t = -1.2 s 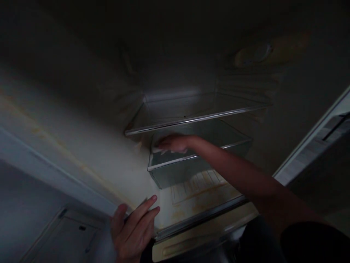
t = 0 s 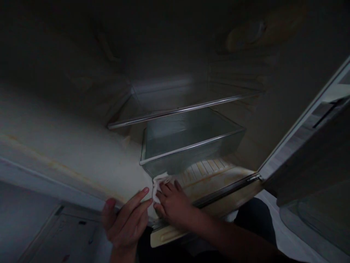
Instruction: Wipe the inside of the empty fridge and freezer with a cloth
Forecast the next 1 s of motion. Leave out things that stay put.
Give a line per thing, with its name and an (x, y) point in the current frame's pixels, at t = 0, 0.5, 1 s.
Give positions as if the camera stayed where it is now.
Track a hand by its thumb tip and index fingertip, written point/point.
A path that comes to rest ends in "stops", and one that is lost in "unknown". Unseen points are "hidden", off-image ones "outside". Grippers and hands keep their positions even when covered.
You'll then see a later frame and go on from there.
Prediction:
white cloth: (160, 186) (232, 159) (193, 168)
right hand: (151, 208)/(152, 192) (226, 166)/(230, 161) (198, 168)/(193, 164)

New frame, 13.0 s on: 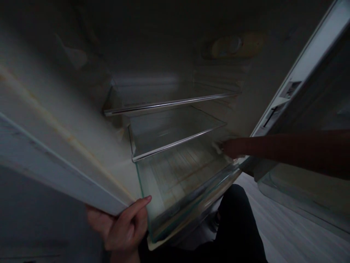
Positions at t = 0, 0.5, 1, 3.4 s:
white cloth: hidden hidden (244, 154) (240, 250)
clear plastic crisper drawer: (183, 179) (183, 179) (182, 173) (197, 146)

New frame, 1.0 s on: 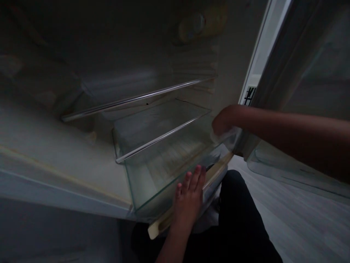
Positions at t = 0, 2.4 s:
white cloth: (225, 137) (232, 225)
clear plastic crisper drawer: (170, 167) (180, 137)
left hand: (199, 184)/(204, 170) (252, 257)/(233, 231)
right hand: (210, 96)/(215, 119) (248, 237)/(229, 242)

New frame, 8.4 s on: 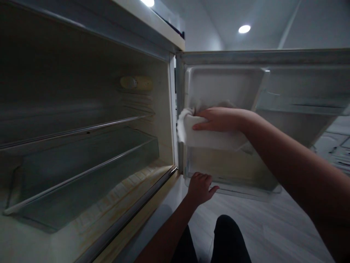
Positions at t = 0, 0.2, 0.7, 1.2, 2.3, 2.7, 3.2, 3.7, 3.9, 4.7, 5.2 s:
white cloth: (205, 131) (202, 130) (198, 133) (199, 133) (198, 130) (197, 130) (196, 132) (209, 124) (197, 121) (232, 99) (191, 93)
right hand: (193, 128)/(198, 123) (190, 129)/(192, 118) (192, 132)/(191, 120) (191, 126)/(194, 120) (190, 120)/(193, 118) (184, 129)/(189, 120) (194, 133)/(192, 121) (213, 128)/(214, 123) (198, 117)/(195, 113) (234, 99)/(229, 117) (197, 104)/(183, 80)

